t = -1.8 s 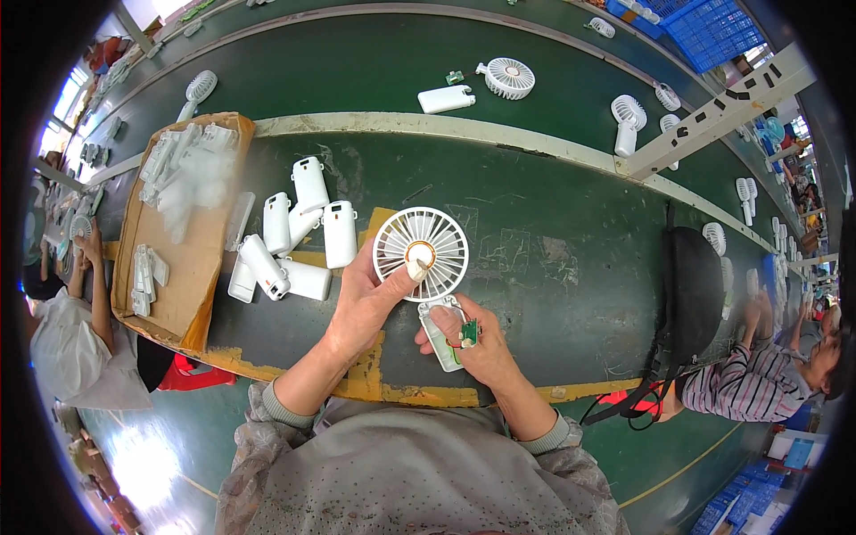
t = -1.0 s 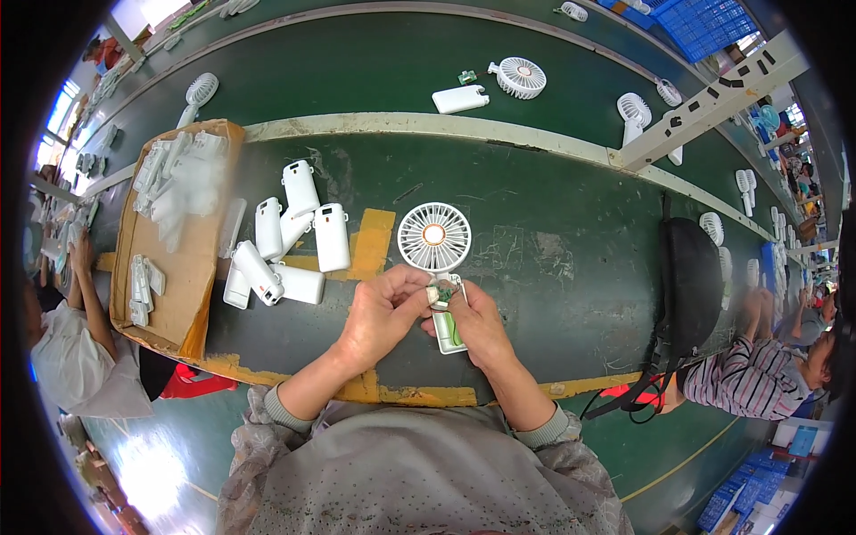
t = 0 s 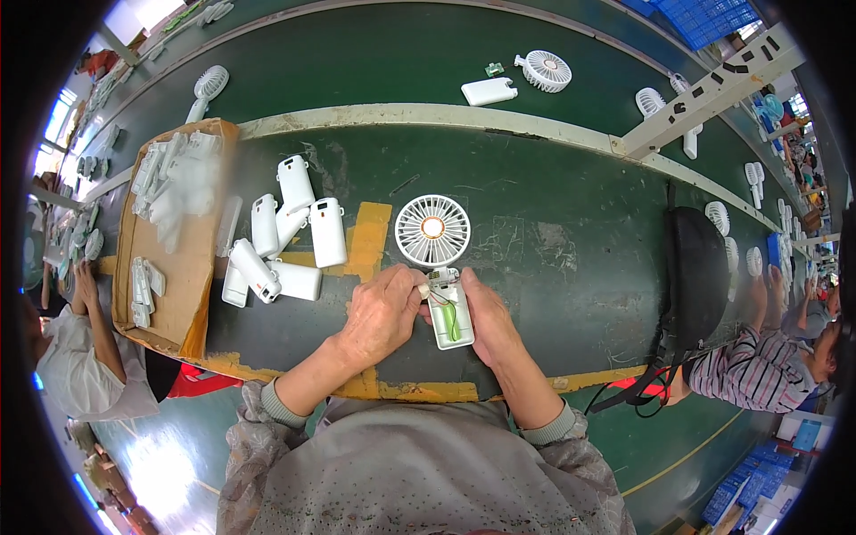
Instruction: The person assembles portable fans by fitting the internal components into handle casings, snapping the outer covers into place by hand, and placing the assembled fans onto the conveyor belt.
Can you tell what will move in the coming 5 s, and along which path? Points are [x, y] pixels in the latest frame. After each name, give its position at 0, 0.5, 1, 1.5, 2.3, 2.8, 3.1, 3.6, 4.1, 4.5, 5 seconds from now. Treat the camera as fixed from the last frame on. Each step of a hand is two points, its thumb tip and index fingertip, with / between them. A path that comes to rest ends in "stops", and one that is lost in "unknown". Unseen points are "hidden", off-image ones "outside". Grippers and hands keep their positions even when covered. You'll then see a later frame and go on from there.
left hand: [419, 290]/[419, 284] [421, 292]/[418, 287] [418, 299]/[418, 290] [423, 318]/[437, 286] [420, 305]/[436, 278] [422, 306]/[436, 282] [422, 306]/[435, 286] [421, 318]/[438, 299] [423, 323]/[444, 300] [426, 322]/[448, 297] [413, 325]/[437, 300]
right hand: [465, 272]/[434, 281] [459, 278]/[436, 279] [453, 282]/[434, 281] [439, 304]/[430, 276] [459, 282]/[438, 278] [453, 291]/[438, 284] [451, 292]/[435, 281] [466, 271]/[436, 278] [462, 281]/[440, 283] [462, 284]/[437, 281] [450, 293]/[436, 285]

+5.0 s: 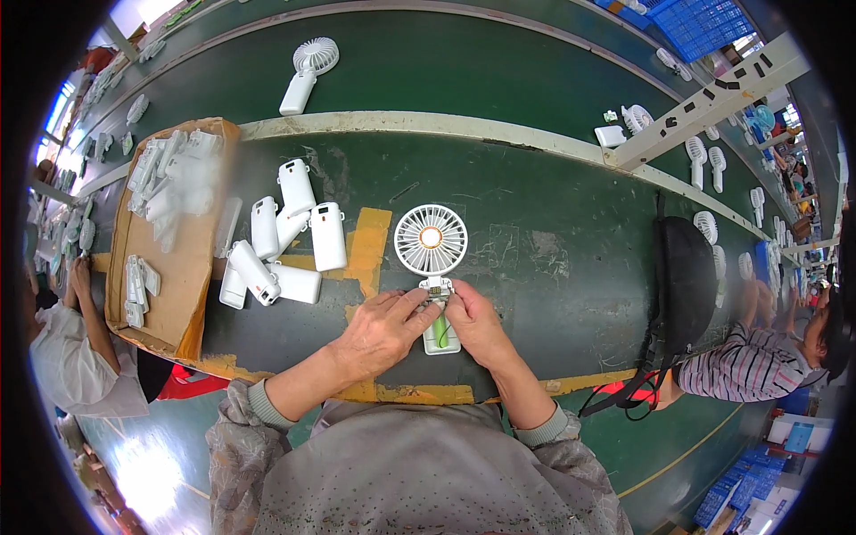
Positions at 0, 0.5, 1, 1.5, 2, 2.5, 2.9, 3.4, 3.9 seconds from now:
white handheld fan with green battery: [435, 272] [433, 271] [433, 270] [431, 273] [420, 275] [412, 277] [412, 279] [418, 281] [423, 282]
white plastic handle cover: [328, 237] [328, 237] [331, 231] [371, 249] [395, 304] [414, 319] stops
left hand: [411, 328]/[435, 304] [405, 333]/[426, 312] [320, 255]/[344, 221] [372, 272]/[362, 238] [402, 332]/[374, 289] [424, 345]/[394, 296] [424, 350]/[395, 303] [423, 355]/[396, 305] [419, 359]/[401, 306]
right hand: [447, 298]/[432, 290] [448, 301]/[426, 286] [453, 304]/[427, 287] [454, 304]/[426, 289] [445, 317]/[422, 285] [436, 325]/[416, 287] [432, 331]/[416, 286] stops

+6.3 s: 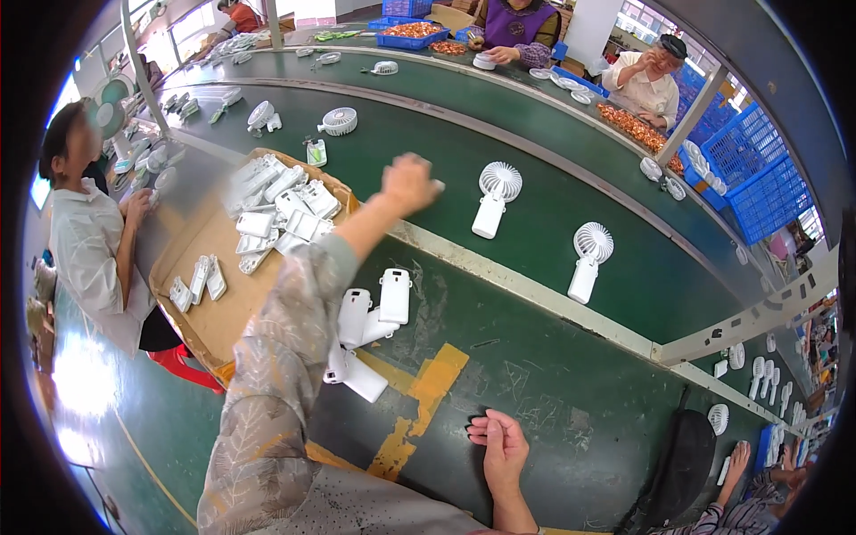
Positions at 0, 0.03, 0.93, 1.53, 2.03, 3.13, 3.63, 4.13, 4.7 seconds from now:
white handheld fan with green battery: [330, 131] [330, 131] [385, 148] [560, 378] [560, 451] [552, 430] [551, 428] [550, 438] [520, 424]
left hand: [434, 187]/[422, 169] [421, 178]/[405, 162] [378, 160]/[378, 155] [447, 397]/[463, 381] [499, 461]/[519, 437] [593, 461]/[587, 431] [546, 400]/[547, 392] [542, 416]/[563, 362] [498, 377]/[490, 322]
right hand: [492, 424]/[486, 413] [493, 425]/[487, 413] [475, 417]/[474, 407] [488, 405]/[469, 393] [485, 429]/[468, 417] [493, 428]/[478, 420] [493, 430]/[477, 420] [489, 431]/[472, 423] [487, 434]/[474, 427]

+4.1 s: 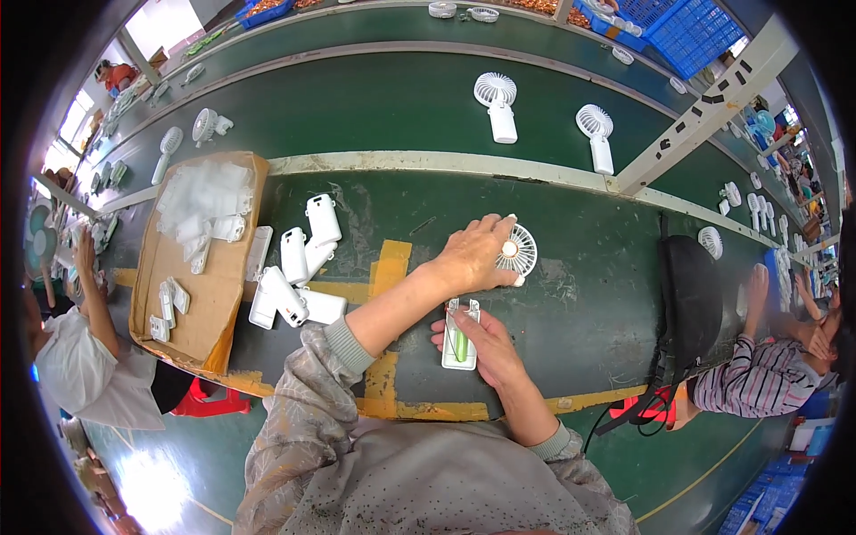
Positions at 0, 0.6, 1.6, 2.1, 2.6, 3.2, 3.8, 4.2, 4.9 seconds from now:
white handheld fan with green battery: [490, 278] [455, 273] [443, 308] [439, 306] [451, 293] stops
left hand: [510, 280]/[509, 219] [449, 255]/[422, 208] [439, 287]/[428, 265] [432, 284]/[424, 264] [441, 321]/[445, 304] [437, 315]/[437, 304] [433, 321]/[434, 315] [427, 322]/[429, 317] [436, 331]/[452, 313]
right hand: [460, 311]/[444, 311] [460, 315]/[448, 314] [441, 342]/[435, 327] [449, 331]/[439, 331] [458, 308]/[444, 313] [461, 311]/[446, 311] [471, 299]/[446, 308] [456, 306]/[439, 306] [451, 330]/[441, 312]

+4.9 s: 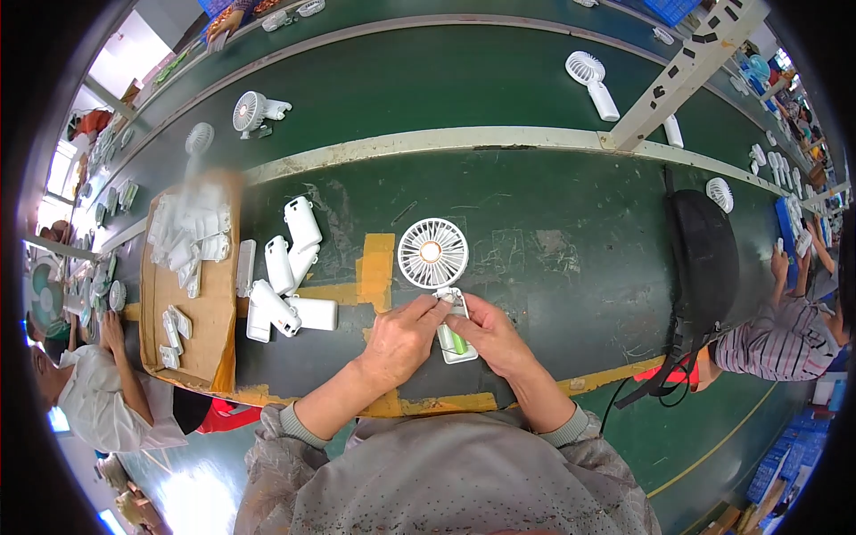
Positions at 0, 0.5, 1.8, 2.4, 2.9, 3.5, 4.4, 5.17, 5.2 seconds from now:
white handheld fan with green battery: [440, 282] [434, 286] [417, 300] [436, 285] [439, 284] [434, 284] [458, 293] [456, 252] [453, 236]
white plastic handle cover: [302, 223] [302, 223] [291, 227] [394, 305] [435, 324] [434, 326] [440, 336] [430, 287] [425, 268]
left hand: [431, 324]/[445, 303] [433, 325]/[449, 301] [336, 239]/[317, 235] [409, 332]/[386, 288] [444, 356]/[420, 312] [450, 361]/[422, 317] [449, 353]/[433, 344] [434, 299]/[438, 292] [429, 283]/[434, 276]
right hand: [447, 320]/[436, 302] [451, 313]/[441, 299] [463, 294]/[447, 295] [457, 292]/[443, 292] [456, 312]/[439, 290] [447, 331]/[433, 292] [460, 319]/[448, 290] [455, 288]/[446, 268] [455, 284]/[445, 266]

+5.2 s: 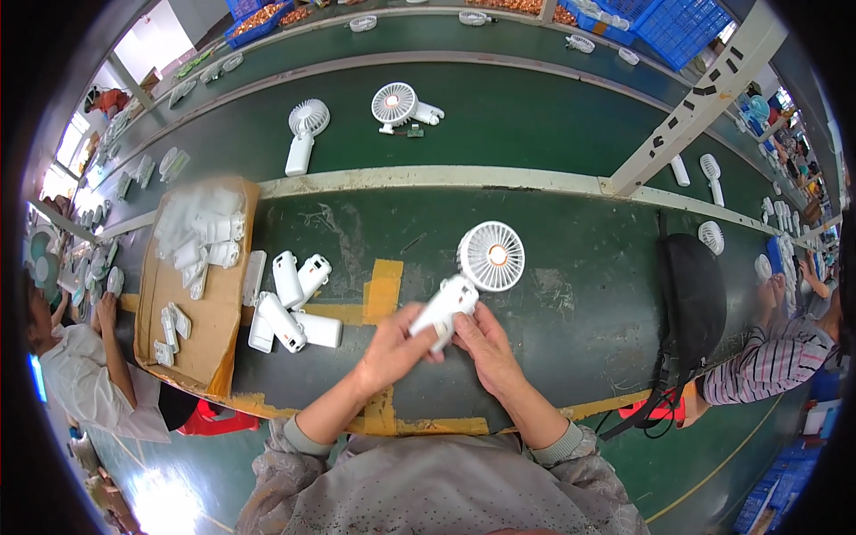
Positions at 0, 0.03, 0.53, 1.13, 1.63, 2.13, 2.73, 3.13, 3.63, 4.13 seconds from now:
white handheld fan with green battery: [472, 282] [472, 268] [495, 109] [527, 122] stops
white handheld fan with green battery: [403, 106] [403, 106] [403, 106] [440, 116] [436, 208] [402, 306] [414, 341] [427, 344] [428, 343] [442, 325]
white plastic handle cover: [444, 313] [441, 295] [489, 125] [520, 140] stops
left hand: [438, 326]/[441, 320] [435, 311]/[439, 305] [487, 158]/[483, 135] [437, 123]/[419, 120] [427, 182]/[427, 170] [377, 251]/[386, 241] [389, 315]/[397, 287] [425, 310]/[412, 284] [423, 309]/[413, 288] [417, 322]/[399, 278]
right hand: [459, 317]/[449, 299] [458, 314]/[449, 296] [440, 323]/[430, 315] [441, 327]/[432, 318] [462, 312]/[495, 264] [441, 364]/[428, 357] [475, 334]/[452, 342] [438, 365]/[433, 364] [439, 364]/[430, 359] [449, 338]/[440, 346]

